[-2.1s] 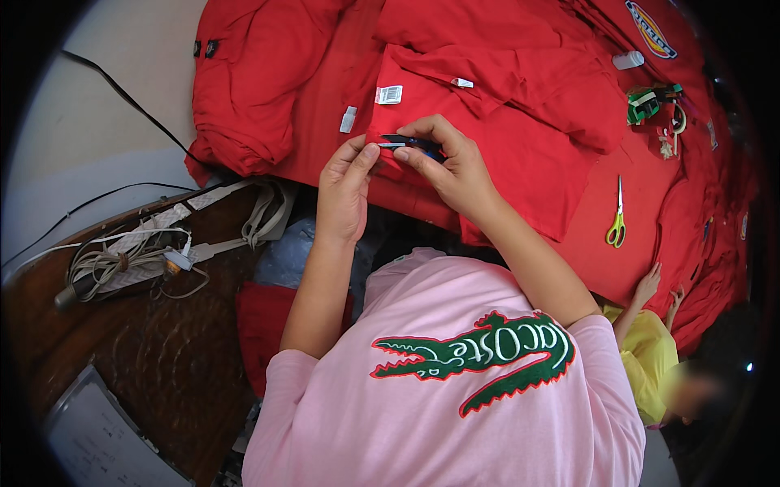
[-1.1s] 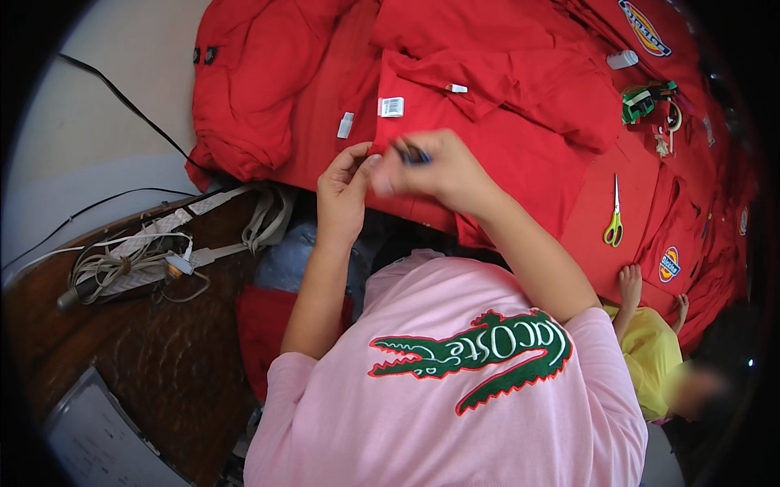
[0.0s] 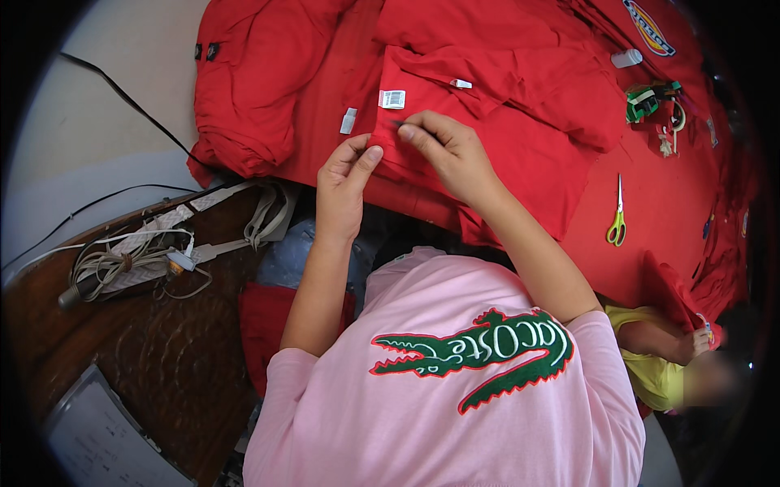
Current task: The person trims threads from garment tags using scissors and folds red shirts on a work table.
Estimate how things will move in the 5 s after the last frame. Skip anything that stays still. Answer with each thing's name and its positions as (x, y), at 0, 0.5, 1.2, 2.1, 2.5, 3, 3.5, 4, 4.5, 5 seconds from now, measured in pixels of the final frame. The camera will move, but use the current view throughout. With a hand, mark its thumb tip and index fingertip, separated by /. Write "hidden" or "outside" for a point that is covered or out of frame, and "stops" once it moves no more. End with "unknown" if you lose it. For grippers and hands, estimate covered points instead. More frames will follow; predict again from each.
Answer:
blue thread snips: (407, 127) (418, 236) (609, 252) (647, 154) (593, 209) (534, 218) (589, 225) (657, 238) (624, 162) (600, 265)
stack of red T-shirts: (494, 116) (490, 112) (476, 111) (495, 103) (477, 101) (469, 107) (469, 118) (519, 124) (557, 122) (518, 126)
left hand: (373, 150)/(378, 137) (366, 150)/(372, 138) (326, 158)/(326, 151) (321, 2)/(327, 2) (347, 104)/(350, 98) (346, 142)/(341, 151) (326, 101)/(341, 97) (289, 34)/(312, 30) (523, 179)/(542, 212) (355, 106)/(356, 95)
right hand: (403, 134)/(406, 132) (390, 247)/(403, 233) (600, 247)/(605, 241) (643, 158)/(645, 146) (583, 199)/(582, 195) (518, 214)/(527, 225) (494, 249)/(511, 226) (647, 231)/(660, 218) (630, 170)/(647, 161) (599, 262)/(620, 261)

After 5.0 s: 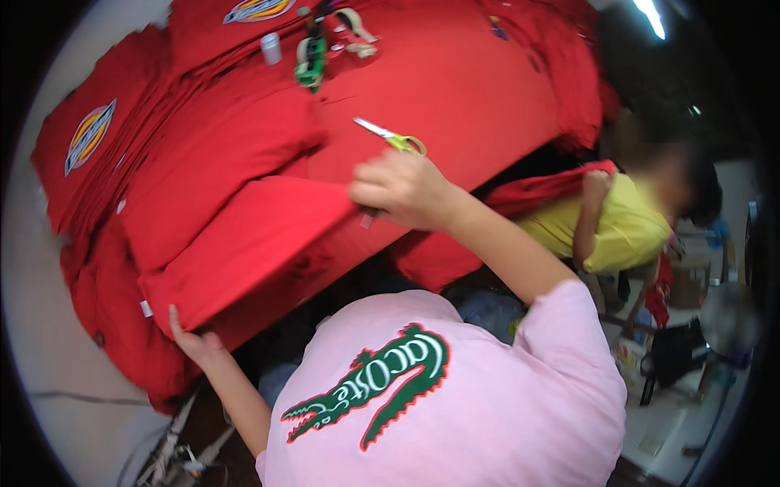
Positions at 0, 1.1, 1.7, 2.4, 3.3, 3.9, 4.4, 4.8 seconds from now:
blue thread snips: (369, 215) (399, 240) (348, 99) (379, 201) (404, 228) (340, 168) stops
yellow-handled scissors: (395, 139) (395, 139) (395, 139) (395, 139) (395, 139) (395, 139) (409, 145) (342, 229)
stack of red T-shirts: (238, 213) (243, 234) (226, 229) (243, 237) (258, 235) (232, 217) stops
left hand: (172, 305)/(173, 294) (213, 343)/(210, 342) (89, 259)/(94, 247) (212, 345)/(213, 344) (195, 355)/(194, 350) (221, 292)/(223, 287) (276, 284)/(270, 282) (277, 297)/(274, 297)
right hand: (365, 216)/(367, 196) (397, 246)/(405, 247) (334, 78)/(329, 79) (374, 207)/(392, 206) (396, 240)/(394, 226) (383, 153)/(385, 136) (424, 156)/(429, 150) (370, 237)/(359, 237)

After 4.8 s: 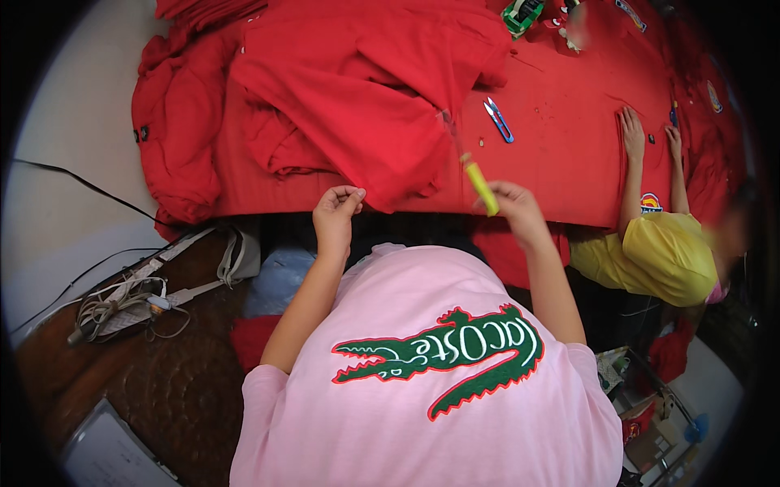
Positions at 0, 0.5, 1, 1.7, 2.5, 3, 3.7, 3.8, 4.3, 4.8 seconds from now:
yellow-handled scissors: (473, 173) (420, 186) (417, 200) (402, 194) (398, 183) (389, 172) (375, 165) (386, 163) (552, 151) (551, 149)
left hand: (361, 191)/(356, 189) (364, 167)/(357, 165) (375, 191)/(357, 151) (373, 188)/(341, 136) (355, 164)/(320, 123) (357, 164)/(315, 120) (345, 163)/(303, 123) (343, 163)/(302, 126) (246, 146)/(240, 143) (240, 138)/(233, 123)
right hand: (487, 198)/(476, 190) (433, 212)/(439, 208) (434, 235)/(453, 214) (419, 230)/(433, 213) (412, 216)/(431, 200) (408, 205)/(423, 188) (400, 194)/(411, 180) (409, 188)/(418, 178) (553, 168)/(563, 167) (410, 190)/(416, 209)

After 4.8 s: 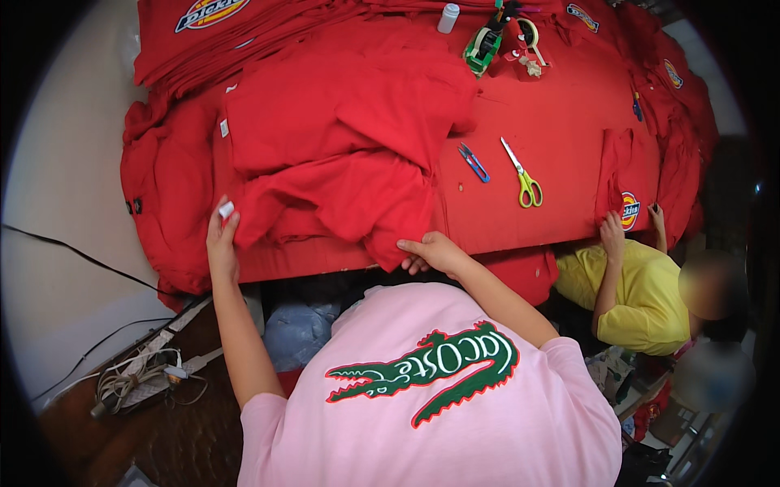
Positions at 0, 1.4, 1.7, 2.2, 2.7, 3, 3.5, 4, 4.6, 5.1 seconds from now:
stack of red T-shirts: (341, 158) (348, 130) (355, 130) (343, 123) (346, 129) (334, 117) (319, 115) (334, 129) (343, 132) (336, 191)
left hand: (234, 213)/(224, 198) (332, 79)/(318, 59) (331, 78)/(317, 60) (322, 99)/(326, 74) (331, 86)/(325, 71) (326, 74)/(325, 60) (341, 151)/(348, 133) (248, 76)/(252, 71) (276, 172)/(282, 177) (264, 264)/(286, 240)
right hand: (399, 243)/(407, 259) (388, 209)/(396, 191) (456, 225)/(461, 222) (352, 199)/(355, 190) (384, 104)/(383, 107) (349, 95)/(339, 101) (366, 133)/(365, 129) (399, 23)/(390, 15) (410, 182)/(442, 175) (428, 201)/(415, 188)

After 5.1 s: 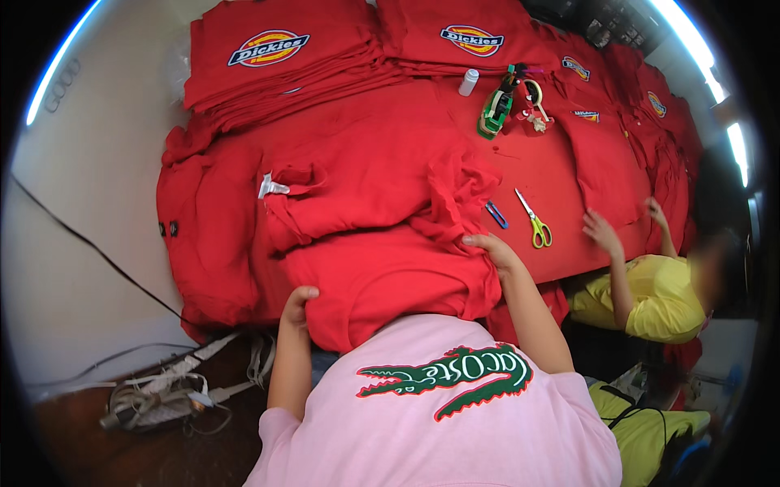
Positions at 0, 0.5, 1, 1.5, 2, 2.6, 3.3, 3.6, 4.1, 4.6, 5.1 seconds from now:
stack of red T-shirts: (384, 231) (385, 189) (500, 352) (386, 228) (386, 226) (389, 194) (377, 203) (386, 240) (387, 250) (404, 229) (392, 251)
left hand: (311, 295)/(331, 275) (170, 330)/(167, 246) unknown
right hand: (466, 241)/(452, 232) (570, 137)/(537, 110) (707, 274)/(686, 191) (536, 70)/(498, 67) (500, 244)/(494, 242) (462, 151)/(471, 150) (470, 242)/(469, 225) (488, 313)/(482, 300) (469, 325)/(464, 322) (580, 198)/(566, 201) (496, 295)/(497, 295)

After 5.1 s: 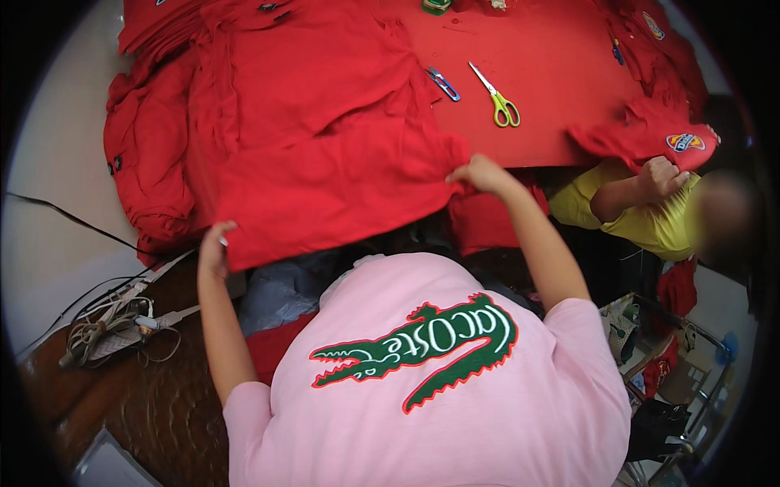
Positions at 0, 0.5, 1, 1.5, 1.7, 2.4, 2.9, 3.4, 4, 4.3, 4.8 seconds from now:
stack of red T-shirts: (323, 134) (311, 115) (276, 83) (263, 81) (273, 77) (273, 68) (303, 84) (286, 82) (230, 70) (249, 79) (262, 73)
left hand: (226, 219)/(232, 212) (267, 247)/(248, 237) (309, 105)/(230, 90) (377, 128)/(398, 99) (361, 121)/(367, 95) (352, 139)/(363, 118) (341, 139)/(336, 119) (346, 125)/(338, 112) (223, 168)/(210, 161) (271, 202)/(268, 192) (284, 163)/(276, 143)
right hand: (450, 176)/(453, 178) (406, 169)/(406, 160) (245, 19)/(251, 31) outside/(233, 0) outside/(246, 2) outside (384, 82)/(371, 88) (377, 98)/(362, 62) outside (322, 16)/(299, 10) outside

